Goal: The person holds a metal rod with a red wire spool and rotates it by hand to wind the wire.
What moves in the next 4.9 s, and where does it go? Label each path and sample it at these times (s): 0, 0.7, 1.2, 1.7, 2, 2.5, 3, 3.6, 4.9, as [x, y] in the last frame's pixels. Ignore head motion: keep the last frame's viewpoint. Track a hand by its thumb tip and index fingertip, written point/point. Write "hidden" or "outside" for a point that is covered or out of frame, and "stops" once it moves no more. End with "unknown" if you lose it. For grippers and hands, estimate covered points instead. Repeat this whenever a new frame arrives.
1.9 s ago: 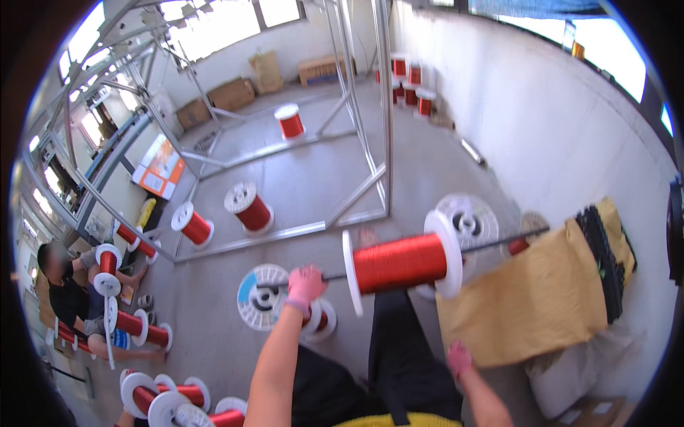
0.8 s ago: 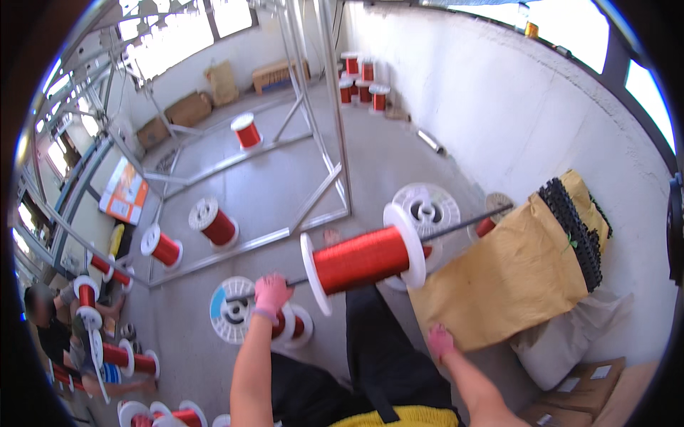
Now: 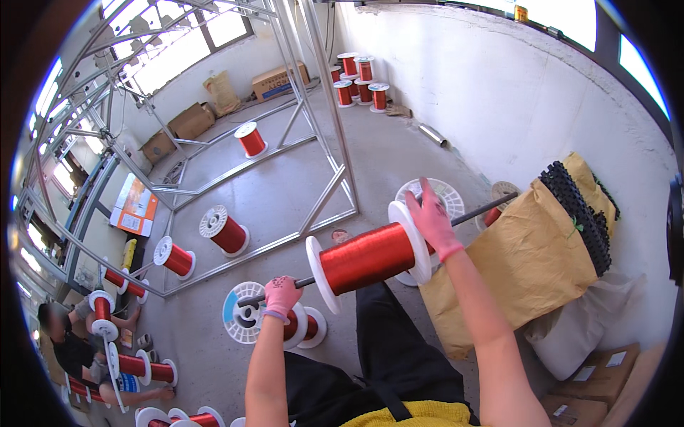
dark metal rod: [460, 220] [441, 230] [466, 216] [442, 231] [439, 231] [468, 216] [450, 228] [441, 230] [459, 221]
right hand: [412, 195]/[424, 180] [438, 307]/[445, 298] [428, 211]/[437, 200] [439, 321]/[445, 306] [453, 292]/[457, 280] [417, 195]/[435, 186] [440, 311]/[447, 300] [445, 241]/[446, 235] [410, 218]/[439, 194]

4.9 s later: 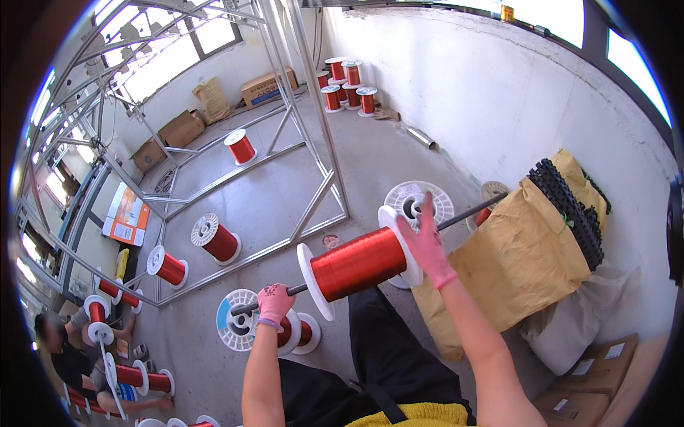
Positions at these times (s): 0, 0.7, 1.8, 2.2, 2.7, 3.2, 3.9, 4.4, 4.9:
dark metal rod: [449, 222] [423, 233] [432, 223] [413, 229] [445, 216] [422, 230] stops
right hand: [399, 221]/[427, 196] [431, 299]/[432, 297] [372, 215]/[387, 206] [434, 329]/[435, 320] [401, 204]/[404, 194] [405, 280]/[412, 262] [462, 253]/[428, 253] [462, 233]/[444, 217] [392, 381]/[381, 370]

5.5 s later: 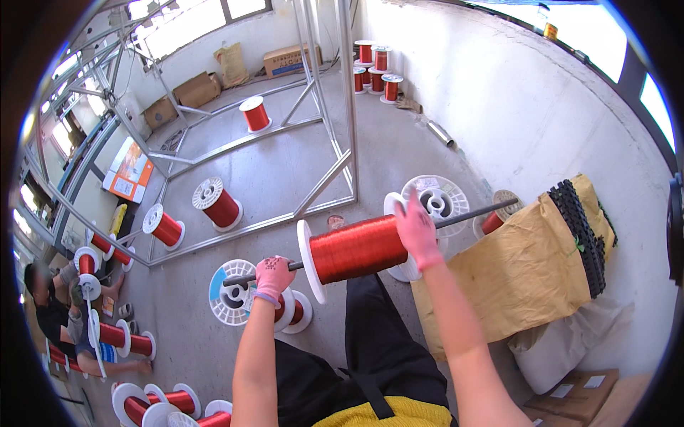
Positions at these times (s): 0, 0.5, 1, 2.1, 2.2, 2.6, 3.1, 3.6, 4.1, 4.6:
dark metal rod: [447, 222] [440, 228] [441, 226] [440, 225] [442, 229] [457, 222] [430, 227] stops
right hand: [397, 206]/[415, 190] [439, 287]/[444, 276] [448, 246]/[450, 234] [438, 271]/[443, 260] [441, 274]/[445, 264] [408, 199]/[423, 185] [427, 320]/[428, 312] [437, 288]/[439, 281] [410, 238]/[421, 220] [427, 295]/[429, 291]

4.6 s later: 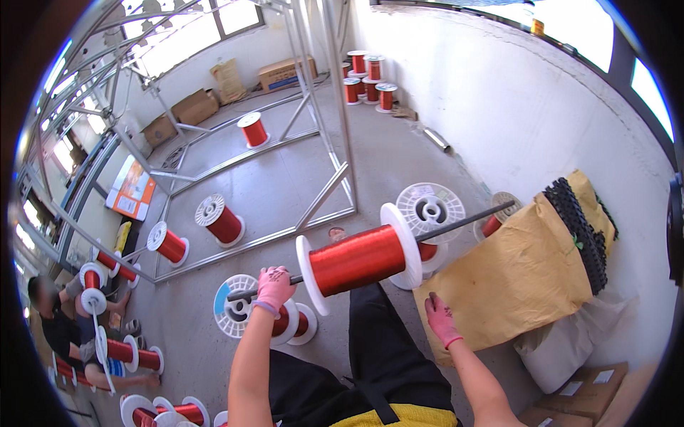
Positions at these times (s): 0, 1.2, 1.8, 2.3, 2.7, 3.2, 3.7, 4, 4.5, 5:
dark metal rod: [430, 235] [437, 236] [461, 222] [430, 235] [437, 234] [457, 223] [438, 232] [436, 233] [460, 223] [439, 232]
left hand: [294, 283]/[287, 281] [308, 291]/[299, 288] [304, 284]/[294, 286] [295, 290]/[288, 291] [301, 287]/[295, 288] [300, 286]/[293, 287] stops
right hand: [427, 301]/[430, 297] [421, 304]/[426, 288] [433, 224]/[436, 212] [410, 271]/[424, 250] [441, 269]/[445, 259] [396, 197]/[415, 182] [429, 308]/[449, 292] [437, 292]/[453, 279] [424, 235]/[439, 220] [429, 321]/[438, 306]

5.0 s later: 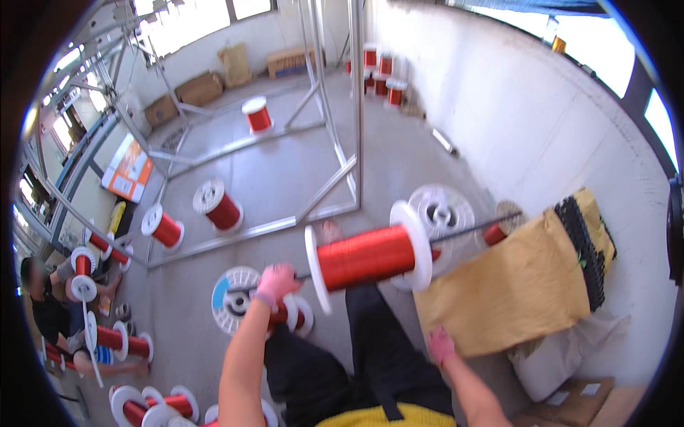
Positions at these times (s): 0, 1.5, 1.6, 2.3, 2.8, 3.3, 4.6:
dark metal rod: [442, 237] [433, 241] [436, 242] [459, 233] [437, 239] stops
right hand: [422, 323]/[432, 309] [426, 331]/[438, 319] [428, 324]/[440, 312] [417, 209]/[428, 194] [428, 338]/[437, 327] [431, 300]/[435, 289] [441, 285]/[441, 280]

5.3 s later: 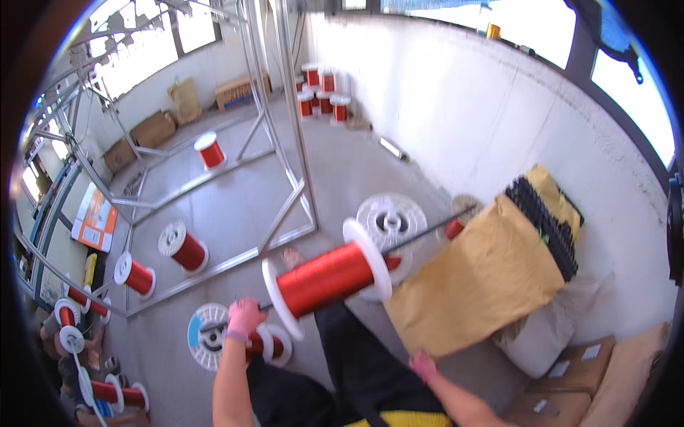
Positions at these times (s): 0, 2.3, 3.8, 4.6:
red wire spool with white flanges: [325, 280] [324, 280] [323, 284] [311, 282]
right hand: [405, 337]/[410, 323] [406, 352]/[407, 345] [384, 255]/[367, 257] [374, 238]/[369, 247]

